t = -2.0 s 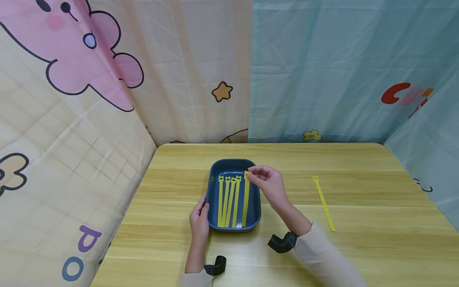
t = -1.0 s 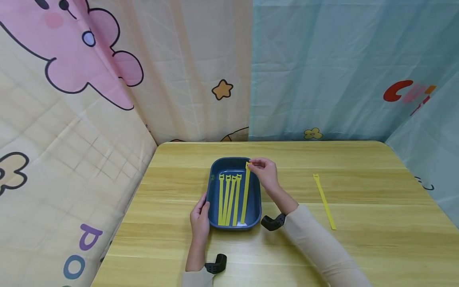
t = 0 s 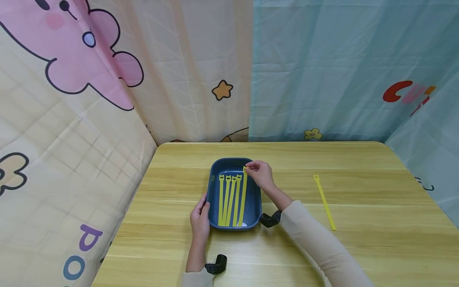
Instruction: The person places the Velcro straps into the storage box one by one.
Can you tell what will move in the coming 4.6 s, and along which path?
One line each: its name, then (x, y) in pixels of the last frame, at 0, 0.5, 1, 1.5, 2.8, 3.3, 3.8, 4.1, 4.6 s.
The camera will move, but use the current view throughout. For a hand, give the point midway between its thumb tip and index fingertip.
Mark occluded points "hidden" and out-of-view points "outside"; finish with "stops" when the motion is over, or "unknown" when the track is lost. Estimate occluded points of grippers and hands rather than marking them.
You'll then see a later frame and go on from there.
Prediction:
right hand: (244, 168) (243, 168) (243, 168) (244, 168) (257, 166) (274, 167) (293, 167) (303, 169) (315, 169)

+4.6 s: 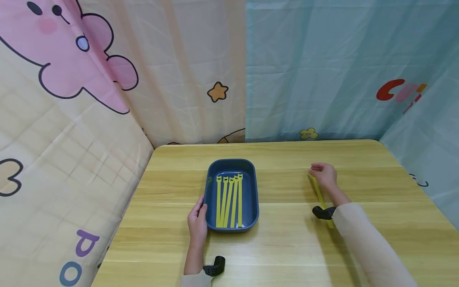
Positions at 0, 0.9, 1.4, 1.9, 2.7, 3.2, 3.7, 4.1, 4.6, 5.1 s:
yellow Velcro strap: (321, 200) (321, 199) (313, 199) (321, 199) (319, 189) (318, 186) (318, 184) (315, 179) (302, 179) (288, 174)
right hand: (311, 168) (312, 175) (312, 176) (314, 173) (316, 160) (315, 158) (315, 158) (313, 155) (303, 152) (290, 147)

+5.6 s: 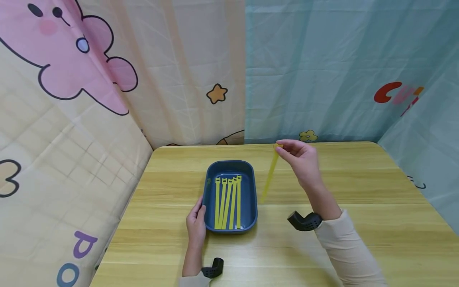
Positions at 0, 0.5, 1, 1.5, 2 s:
yellow Velcro strap: (271, 173) (257, 184) (251, 199) (248, 199) (247, 200)
right hand: (276, 147) (260, 158) (250, 175) (248, 174) (244, 173)

